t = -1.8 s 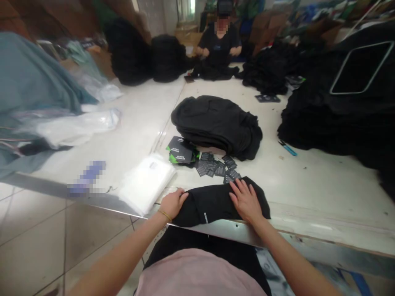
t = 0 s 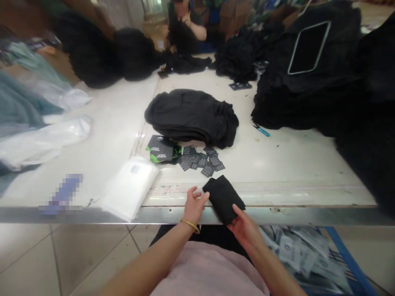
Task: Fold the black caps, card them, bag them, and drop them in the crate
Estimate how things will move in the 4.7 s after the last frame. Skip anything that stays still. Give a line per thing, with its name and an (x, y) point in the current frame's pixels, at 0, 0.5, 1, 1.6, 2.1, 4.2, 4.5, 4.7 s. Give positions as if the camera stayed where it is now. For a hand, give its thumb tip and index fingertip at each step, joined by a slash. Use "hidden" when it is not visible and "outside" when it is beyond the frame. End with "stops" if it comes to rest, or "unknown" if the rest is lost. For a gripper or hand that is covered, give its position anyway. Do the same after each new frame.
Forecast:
black fabric cap: (223, 199) (207, 218) (213, 202) (216, 201) (229, 201) hidden (209, 202) (216, 216)
black and green header card: hidden (160, 145) (159, 144) (161, 150) (224, 198) hidden (220, 201) (211, 214)
frosted plastic bag: hidden hidden hidden hidden (130, 187) hidden (187, 193) (190, 190)
small black packet: hidden hidden hidden hidden (204, 170) hidden (222, 194) (213, 211)
left hand: (210, 192)/(201, 185) (207, 208)/(202, 193) (157, 144)/(146, 140) (162, 157)/(159, 160) (209, 174)/(210, 169) unknown
right hand: (229, 206)/(228, 204) (221, 207)/(210, 204) (217, 197)/(214, 193) (220, 199)/(217, 194) (230, 199)/(229, 195) unknown

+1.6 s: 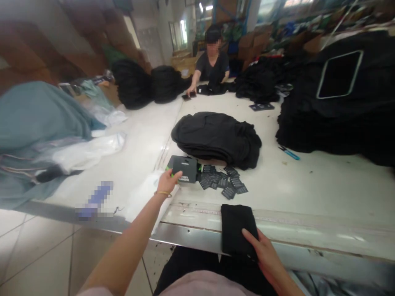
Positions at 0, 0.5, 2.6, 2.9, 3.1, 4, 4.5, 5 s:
black fabric cap: (238, 230) (253, 232) hidden (231, 230) (238, 248) hidden hidden hidden
black and green header card: (183, 169) (248, 228) hidden (246, 232) (234, 245) hidden hidden hidden
frosted plastic bag: hidden (152, 201) hidden (206, 216) (210, 214) (228, 234) (219, 222) (235, 245)
small black packet: hidden (224, 192) hidden (246, 223) (236, 242) hidden hidden hidden
left hand: (183, 175)/(180, 178) (230, 197)/(230, 191) unknown
right hand: (243, 228)/(239, 221) (255, 230)/(253, 224) unknown

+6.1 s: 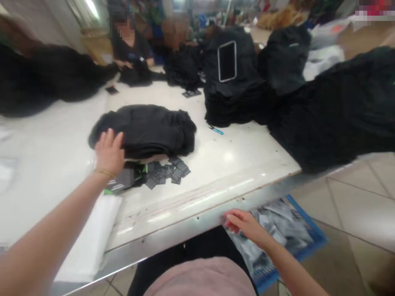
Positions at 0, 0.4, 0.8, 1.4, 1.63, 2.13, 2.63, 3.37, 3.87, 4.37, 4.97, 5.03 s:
black fabric cap: (144, 126) (144, 125) (140, 137) (178, 206) (174, 208) (191, 203) (192, 203) (185, 224) (181, 217) stops
black and green header card: (120, 178) (120, 178) (120, 178) (120, 178) (120, 178) (120, 178) (120, 178) (120, 178) (120, 178) (120, 176) (181, 209) (185, 209)
left hand: (124, 150)/(122, 135) (106, 146)/(107, 145) (93, 166)/(99, 164) (142, 207)/(143, 208) (151, 194)/(154, 192) (169, 206)/(173, 214) (182, 202)/(187, 192) (183, 216)/(174, 207) (151, 194)/(132, 180) (113, 176)/(97, 172) (172, 208)/(170, 206) (174, 205)/(172, 202)
right hand: (226, 214)/(224, 216) (170, 150)/(169, 144) (198, 152)/(195, 148) (208, 173)/(209, 166) (184, 211)/(179, 199) (199, 208)/(197, 209) (196, 227)/(194, 213) (197, 221)/(195, 221) (185, 227)/(184, 216) unknown

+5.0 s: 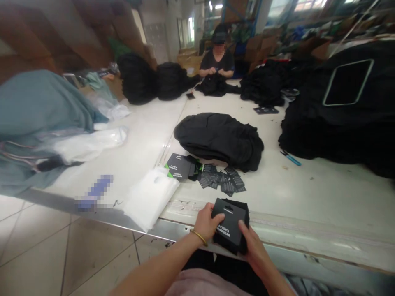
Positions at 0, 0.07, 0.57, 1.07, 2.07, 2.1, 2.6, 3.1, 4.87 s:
black fabric cap: (233, 226) (235, 229) (246, 233) (236, 233) (221, 242) (229, 237) (232, 246) hidden hidden
black and green header card: (228, 221) (233, 225) (242, 228) (232, 227) (224, 233) (232, 227) (228, 239) hidden hidden
frosted plastic bag: (150, 197) (150, 197) (150, 197) (150, 197) (196, 215) (200, 216) (204, 214) (219, 218) outside
small black packet: hidden hidden hidden (235, 224) (225, 232) (233, 225) (230, 238) hidden hidden
left hand: (223, 216)/(220, 213) (226, 214)/(223, 210) (211, 187)/(213, 176) (185, 197)/(184, 187) (211, 227)/(217, 219) (210, 229)/(217, 223) (211, 231)/(224, 209) (236, 258)/(250, 241) (208, 172)/(210, 162)
right hand: (240, 219)/(232, 216) (238, 223)/(235, 217) (249, 227)/(246, 220) (238, 226)/(235, 222) (228, 232)/(223, 230) (234, 229)/(229, 227) (231, 238)/(226, 232) unknown

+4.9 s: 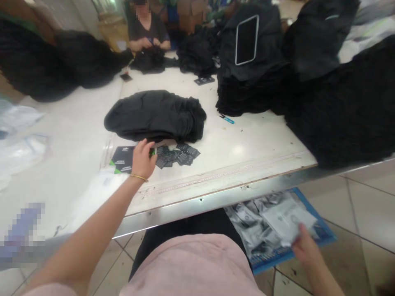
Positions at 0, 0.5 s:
left hand: (155, 155)/(153, 144) (129, 131)/(130, 127)
right hand: (299, 224)/(294, 224) (237, 170)/(234, 170)

